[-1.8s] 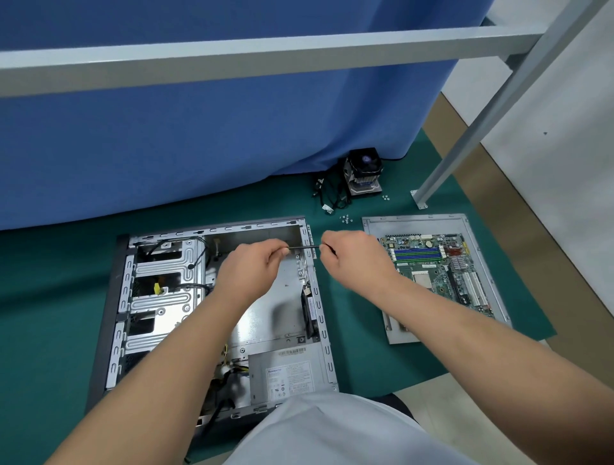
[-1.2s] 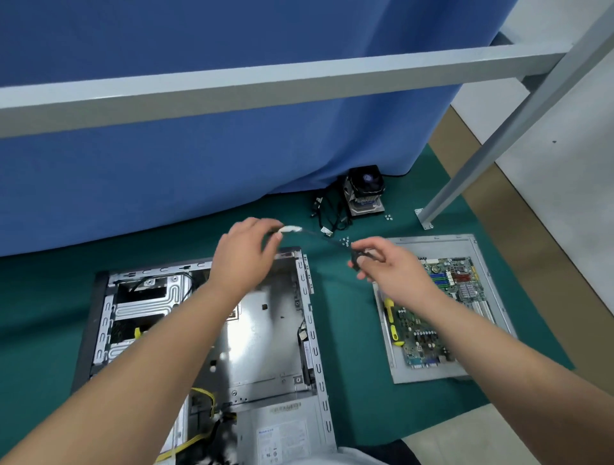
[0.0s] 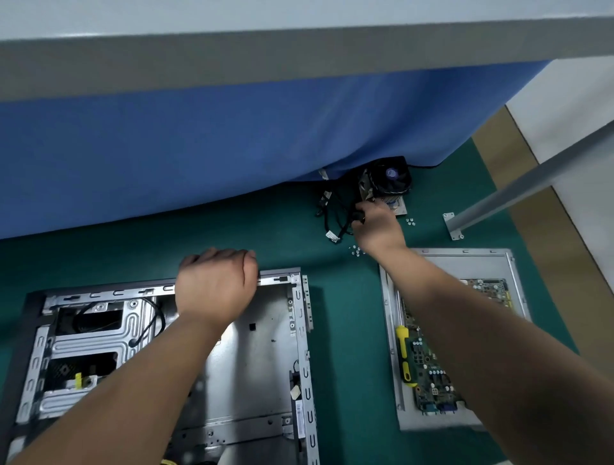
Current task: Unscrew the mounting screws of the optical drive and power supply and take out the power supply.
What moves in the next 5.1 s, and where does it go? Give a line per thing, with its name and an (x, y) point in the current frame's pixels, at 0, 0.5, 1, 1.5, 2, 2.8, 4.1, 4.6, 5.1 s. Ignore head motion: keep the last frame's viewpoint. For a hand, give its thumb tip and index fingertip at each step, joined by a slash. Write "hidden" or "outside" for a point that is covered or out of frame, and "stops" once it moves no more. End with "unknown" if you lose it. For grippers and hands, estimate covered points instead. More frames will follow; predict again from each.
open metal computer case: (173, 393) (176, 407) (185, 391) (204, 395) (229, 363) (236, 359) (244, 341) stops
yellow and green screwdriver: (403, 337) (403, 337) (403, 337) (403, 337) (403, 337) (403, 337) (404, 337) (406, 364) outside
left hand: (242, 259)/(235, 282) (184, 349)/(177, 309) (157, 409)/(134, 349) (184, 371)/(210, 309) (226, 338)/(267, 295) (122, 358)/(165, 306) (200, 405)/(198, 365) (191, 426)/(199, 393) outside
right hand: (359, 224)/(355, 213) (286, 318)/(293, 260) (302, 294)/(277, 270) (361, 350)/(356, 333) (375, 416)/(378, 395) (356, 348)/(349, 330) (405, 361)/(414, 351) (412, 410)/(395, 391) outside

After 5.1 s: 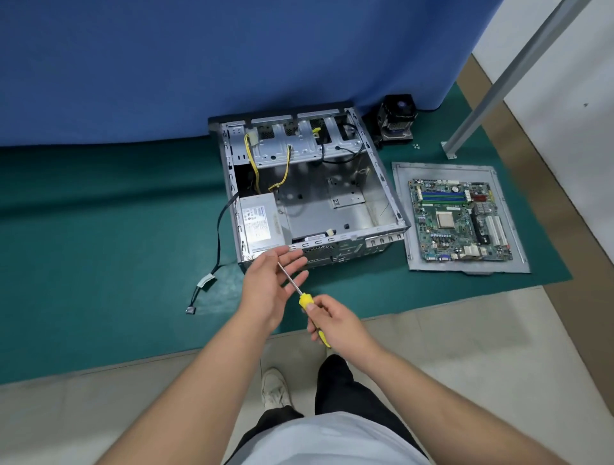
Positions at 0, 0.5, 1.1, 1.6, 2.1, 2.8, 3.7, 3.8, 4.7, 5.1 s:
yellow and green screwdriver: (307, 302) (305, 313) (305, 313) (301, 314) (298, 315) (300, 316) (301, 317) (300, 316) (305, 315) (320, 303)
small silver screw: hidden hidden hidden hidden (287, 260) (287, 264) (288, 263) (289, 262) (288, 260) (296, 246)
left hand: (273, 254)/(289, 251) (290, 264)/(293, 260) (290, 264)/(292, 261) (294, 270)/(292, 270) (296, 281)/(294, 282) (304, 289)/(300, 288) (293, 274)/(299, 274) (288, 262)/(292, 263) (287, 260)/(289, 262) (285, 243)/(288, 245)
right hand: (308, 306)/(306, 316) (306, 317)/(300, 318) (306, 317)/(301, 317) (298, 316)/(302, 322) (289, 318)/(301, 324) (295, 319)/(292, 330) (292, 324)/(292, 331) (289, 326)/(295, 329) (299, 324)/(303, 329) (312, 307)/(319, 309)

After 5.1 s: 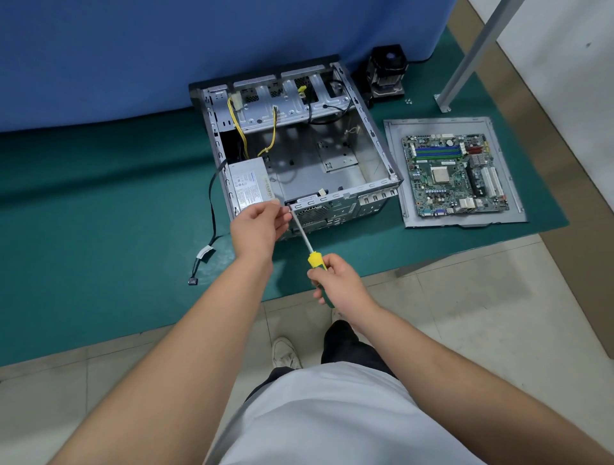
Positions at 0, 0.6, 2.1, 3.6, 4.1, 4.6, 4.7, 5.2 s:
yellow and green screwdriver: (316, 260) (369, 152) (418, 97) (273, 286) (273, 284) (270, 282) stops
small silver screw: (288, 207) (343, 165) (409, 102) hidden hidden hidden hidden hidden
left hand: (277, 204)/(280, 206) (341, 166)/(338, 166) (358, 95)/(364, 93) (250, 244)/(250, 239) (255, 241)/(252, 236) (255, 238)/(251, 234) (254, 238)/(252, 235) (258, 240)/(254, 239)
right hand: (309, 266)/(316, 267) (347, 161)/(352, 164) (411, 101)/(413, 109) (272, 286)/(268, 296) (272, 283)/(265, 290) (270, 282)/(264, 288) (269, 283)/(265, 288) (254, 284)/(271, 288)

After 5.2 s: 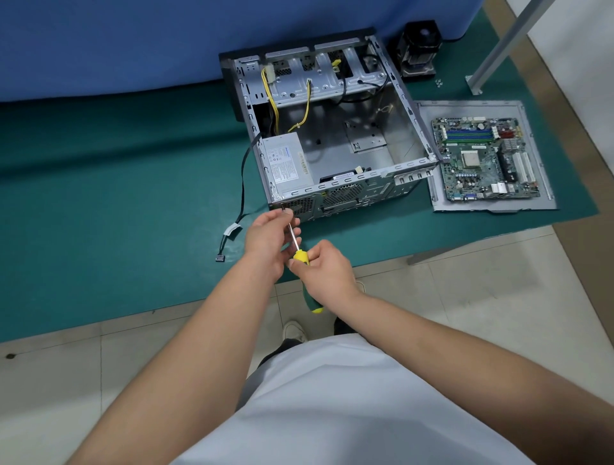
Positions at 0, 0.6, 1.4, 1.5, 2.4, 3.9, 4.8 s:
yellow and green screwdriver: (301, 257) (301, 258) (303, 258) (302, 259) (303, 258) (303, 261) (370, 197)
small silver screw: (285, 210) (284, 211) (287, 213) (286, 211) (286, 212) (284, 208) (326, 187)
left hand: (293, 215)/(289, 215) (299, 231)/(292, 227) (300, 234)/(296, 229) (295, 234)/(295, 229) (296, 235)/(295, 225) (285, 205)/(285, 212) (331, 185)/(332, 187)
right hand: (290, 260)/(306, 264) (285, 257)/(298, 263) (294, 261)/(295, 269) (299, 259)/(289, 275) (292, 267)/(296, 272) (302, 268)/(298, 274) (350, 194)/(356, 204)

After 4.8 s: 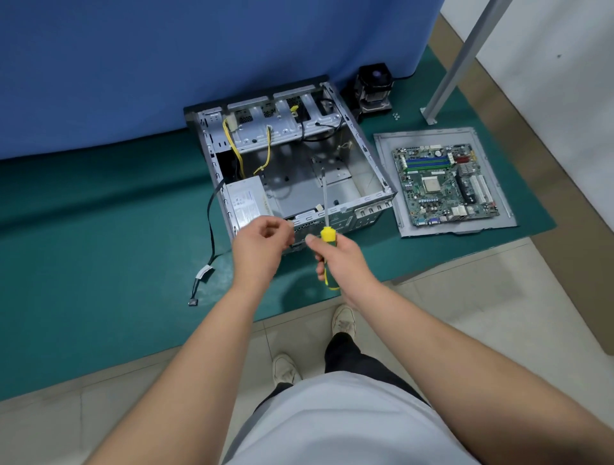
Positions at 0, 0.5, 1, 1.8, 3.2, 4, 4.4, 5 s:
yellow and green screwdriver: (328, 235) (366, 190) (422, 137) (406, 114) (390, 165) stops
small silver screw: (286, 228) (346, 202) (373, 160) (398, 121) hidden hidden hidden hidden
left hand: (291, 226)/(291, 228) (344, 208)/(340, 207) (361, 117)/(357, 105) (345, 111)/(344, 105) (346, 111)/(343, 108) (279, 207)/(270, 188) (254, 247)/(252, 200) (237, 241)/(247, 203)
right hand: (309, 234)/(316, 242) (346, 201)/(350, 203) (409, 148)/(408, 146) (402, 120)/(403, 124) (394, 166)/(399, 162) (300, 229)/(298, 203) (271, 244)/(278, 217) (280, 245)/(290, 228)

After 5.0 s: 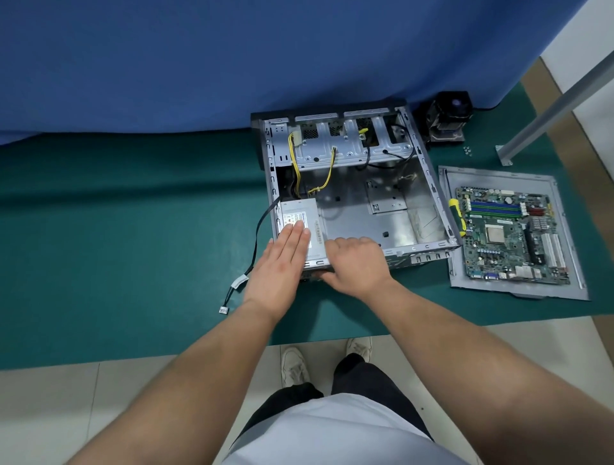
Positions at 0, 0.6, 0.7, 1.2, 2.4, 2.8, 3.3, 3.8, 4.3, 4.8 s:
silver power supply with cables: (301, 230) (300, 224) (303, 223) (301, 225) (301, 225) (301, 225) (303, 225) (301, 213) stops
left hand: (282, 263)/(300, 226) (307, 264)/(305, 226) (294, 240)/(292, 219) (248, 187)/(261, 194) (302, 148)/(296, 154) (299, 158)/(298, 155) (309, 254)/(310, 193) (306, 242)/(306, 193) (278, 184)/(280, 161) (276, 175)/(276, 153)
right hand: (324, 274)/(338, 258) (313, 276)/(333, 252) (315, 282)/(331, 252) (334, 235)/(339, 226) (315, 166)/(315, 177) (297, 177)/(299, 178) (315, 191)/(314, 194) (313, 202)/(313, 190) (307, 248)/(304, 197) (308, 250)/(304, 206)

